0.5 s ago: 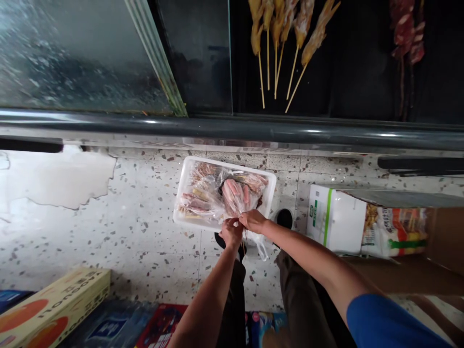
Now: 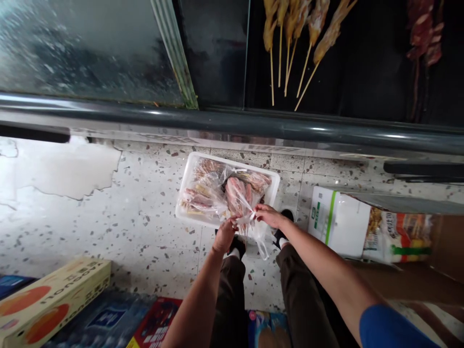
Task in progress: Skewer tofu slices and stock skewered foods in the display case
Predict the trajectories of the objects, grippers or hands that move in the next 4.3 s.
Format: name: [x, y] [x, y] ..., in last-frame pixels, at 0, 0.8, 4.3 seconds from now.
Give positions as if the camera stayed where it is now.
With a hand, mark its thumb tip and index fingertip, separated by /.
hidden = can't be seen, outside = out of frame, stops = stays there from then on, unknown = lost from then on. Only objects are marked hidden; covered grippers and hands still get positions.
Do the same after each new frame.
clear plastic bag of pink meat skewers: [239, 199] [243, 202] outside
left hand: [241, 226]/[244, 225] [240, 221]/[243, 227] outside
right hand: [255, 214]/[255, 214] [253, 238]/[250, 227] unknown

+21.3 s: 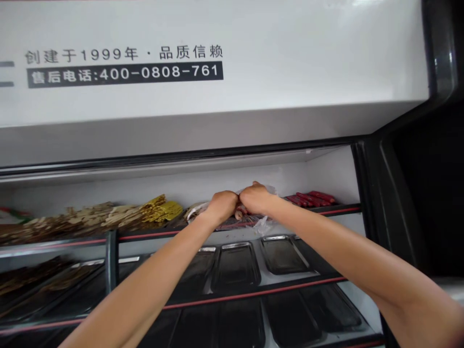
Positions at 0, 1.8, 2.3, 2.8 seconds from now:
left hand: [237, 203]/[235, 209] [231, 206]/[232, 211] [236, 207]/[241, 193] [239, 210]/[240, 207]

